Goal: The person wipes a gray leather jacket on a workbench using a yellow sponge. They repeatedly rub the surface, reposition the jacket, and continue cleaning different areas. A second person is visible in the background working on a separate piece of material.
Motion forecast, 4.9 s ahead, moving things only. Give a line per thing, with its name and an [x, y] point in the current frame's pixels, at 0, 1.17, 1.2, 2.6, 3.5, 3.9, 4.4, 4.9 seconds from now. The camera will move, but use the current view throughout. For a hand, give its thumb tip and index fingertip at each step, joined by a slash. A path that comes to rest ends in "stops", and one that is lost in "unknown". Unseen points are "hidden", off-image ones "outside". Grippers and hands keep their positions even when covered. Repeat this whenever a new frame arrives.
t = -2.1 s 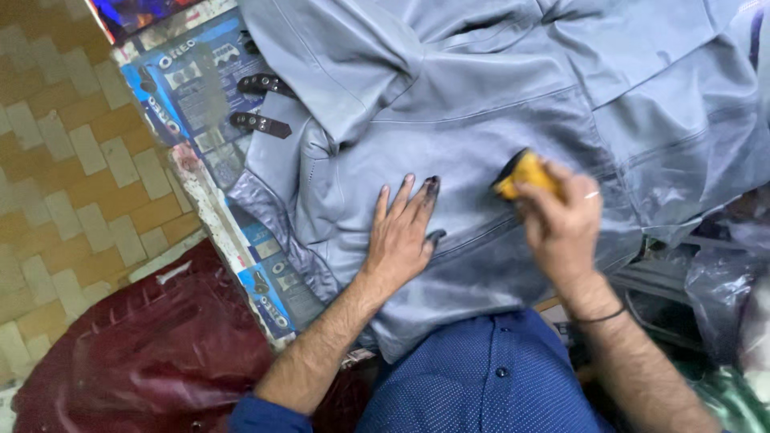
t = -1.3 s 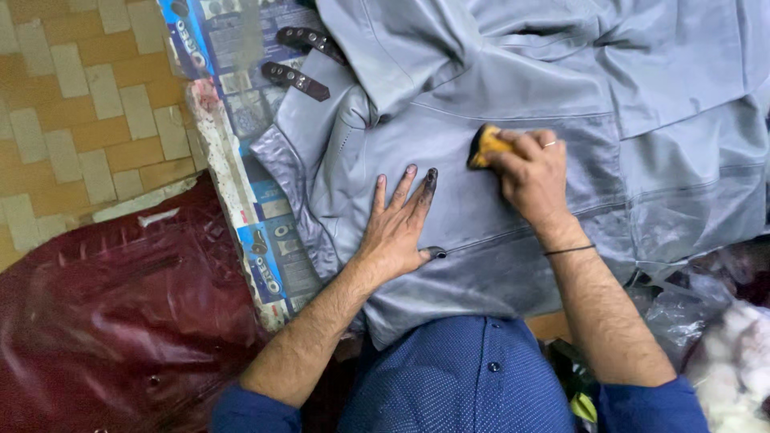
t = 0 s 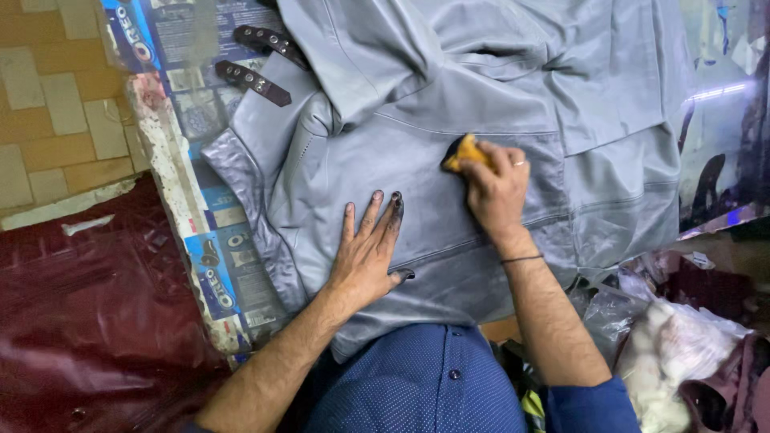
yellow sponge with black-stained face: [464, 154] [516, 107] [526, 108] outside [757, 166] [738, 150] [547, 111] [555, 115]
gray leather jacket: [463, 126] [463, 126] [463, 126] [463, 126] [463, 126] [463, 126] [463, 126] [482, 116]
left hand: [402, 280]/[395, 202] [383, 252]/[371, 200] [381, 252]/[370, 201] [337, 236]/[322, 202] [365, 241]/[354, 199] [372, 225]/[360, 186] [381, 230]/[368, 187] [319, 124]/[292, 71]
right hand: [465, 176]/[458, 164] [507, 136]/[506, 122] [515, 137]/[518, 122] outside [751, 157]/[755, 145] [735, 159]/[769, 136] [559, 118]/[561, 88] [571, 123]/[572, 90]

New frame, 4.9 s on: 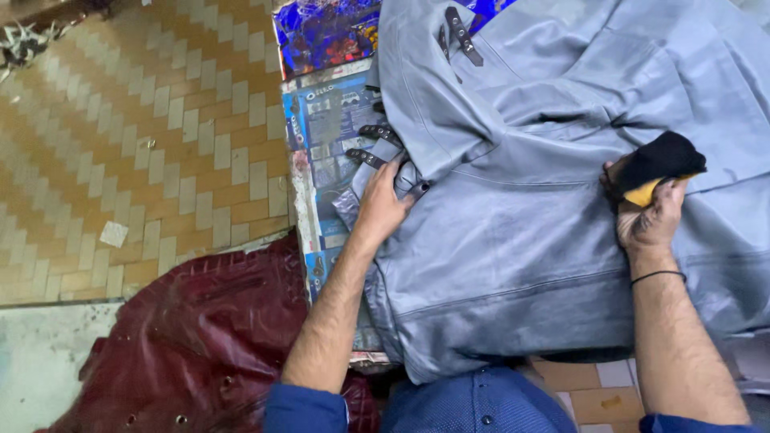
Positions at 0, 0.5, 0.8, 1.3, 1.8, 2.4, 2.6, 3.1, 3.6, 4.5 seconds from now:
yellow sponge with black-stained face: [656, 168] [667, 169] [664, 175] [661, 221] [470, 238] [462, 224] [466, 199] [473, 238] [470, 202] [450, 207]
gray leather jacket: [559, 174] [561, 173] [560, 175] [556, 180] [540, 186] stops
left hand: [418, 190]/[399, 154] [416, 159]/[401, 114] [449, 208]/[460, 192] [435, 201]/[456, 173] [427, 182]/[456, 167] [421, 200]/[455, 167] [421, 199]/[454, 165] [421, 194]/[449, 164] [414, 182]/[437, 158] [427, 174]/[424, 157]
right hand: [672, 175]/[675, 144] [691, 172]/[692, 143] [684, 183]/[681, 152] [666, 235]/[683, 208] [472, 252]/[470, 233] [470, 228]/[466, 212] [471, 218]/[467, 200] [482, 253]/[467, 235] [468, 219]/[461, 205] [451, 224]/[449, 210]

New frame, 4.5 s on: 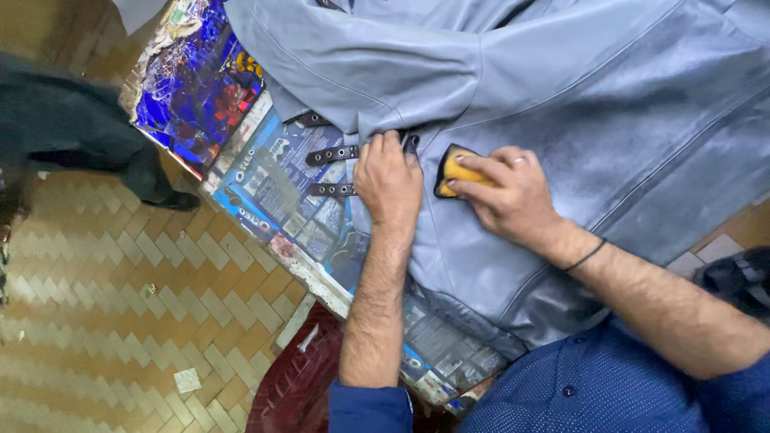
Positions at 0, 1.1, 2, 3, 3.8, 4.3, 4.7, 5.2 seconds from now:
yellow sponge with black-stained face: [461, 172] [428, 192] [433, 154] [510, 111] [618, 174] [524, 219] [616, 193] [527, 244]
left hand: [410, 154]/[395, 140] [395, 161]/[389, 144] [393, 159]/[386, 142] [411, 203]/[391, 176] [401, 202]/[381, 179] [399, 197]/[377, 179] [402, 207]/[373, 183] [411, 228]/[388, 211]
right hand: [475, 188]/[463, 177] [447, 204]/[434, 203] [441, 168]/[432, 156] [499, 153]/[486, 148] [617, 209]/[604, 200] [543, 211]/[524, 209] [609, 219]/[591, 217] [552, 228]/[546, 218]

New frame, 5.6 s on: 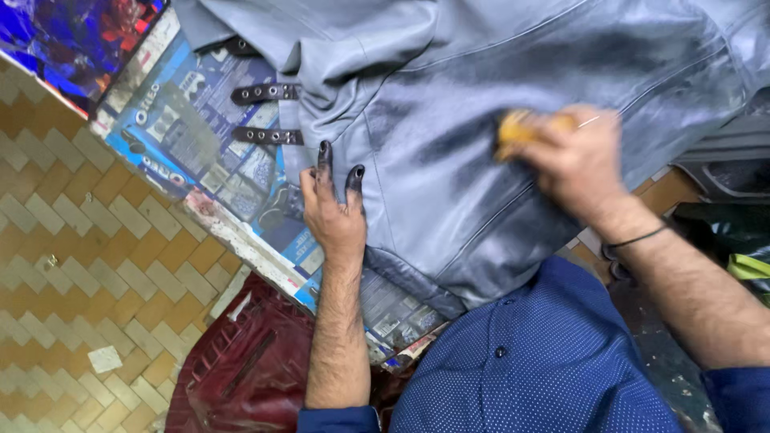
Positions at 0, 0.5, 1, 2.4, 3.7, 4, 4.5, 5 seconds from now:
yellow sponge with black-stained face: [521, 133] [473, 185] [593, 184] [543, 145] [453, 162] [486, 159] [415, 145] [447, 204]
gray leather jacket: [505, 54] [505, 54] [505, 54] [480, 54] [490, 48] stops
left hand: [352, 186]/[325, 157] [353, 181]/[323, 156] [359, 203]/[310, 170] [349, 158]/[340, 157] [354, 177]/[334, 141] [388, 211]/[382, 191] [376, 214]/[359, 182] [376, 214]/[358, 178]
right hand: [521, 161]/[509, 153] [500, 175]/[483, 173] [609, 179]/[607, 152] [545, 150]/[547, 135] [474, 192]/[452, 190] [499, 190]/[478, 185] [428, 189]/[409, 190] [468, 212]/[444, 215]

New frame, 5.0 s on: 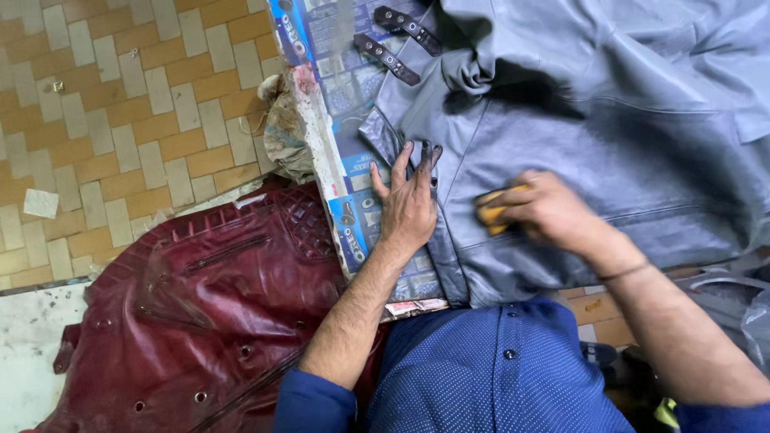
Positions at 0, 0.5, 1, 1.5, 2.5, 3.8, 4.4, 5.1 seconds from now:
yellow sponge with black-stained face: [498, 209] [532, 191] [508, 184] [465, 220] [468, 231] [471, 200] [474, 211] [624, 176]
left hand: [423, 192]/[432, 152] [474, 273]/[435, 207] [456, 263]/[434, 202] [470, 261]/[435, 194] [458, 279]/[429, 210] [443, 269]/[416, 202] [436, 266]/[411, 198] [445, 253]/[410, 200]
right hand: [512, 225]/[490, 217] [523, 224]/[509, 215] [517, 214]/[502, 203] [486, 230]/[458, 214] [486, 242]/[476, 231] [488, 209]/[476, 195] [484, 234]/[471, 216] [614, 200]/[615, 187]

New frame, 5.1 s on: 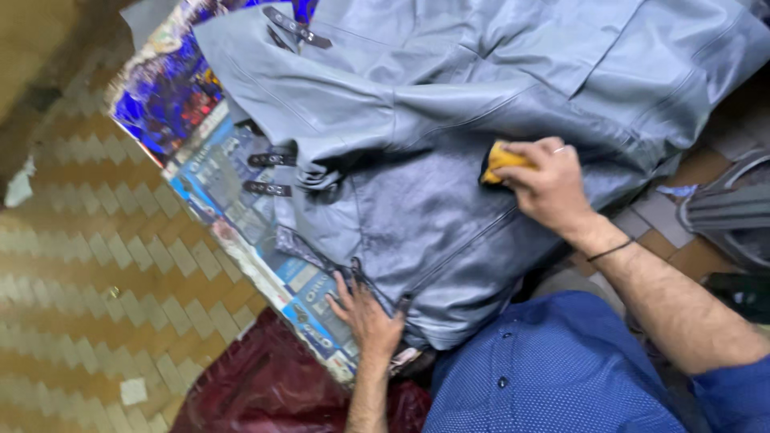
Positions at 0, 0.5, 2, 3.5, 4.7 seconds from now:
yellow sponge with black-stained face: [504, 164] outside hidden hidden hidden
gray leather jacket: [463, 108] [463, 108] [420, 110] [414, 90] [411, 100]
left hand: [409, 296]/[356, 267] [384, 297]/[336, 286] [455, 158]/[413, 138] [448, 142]/[413, 145] [366, 189]/[324, 171]
right hand: [512, 185]/[500, 177] outside [391, 71]/[363, 50] [335, 44]/[325, 31] [441, 180]/[399, 135]

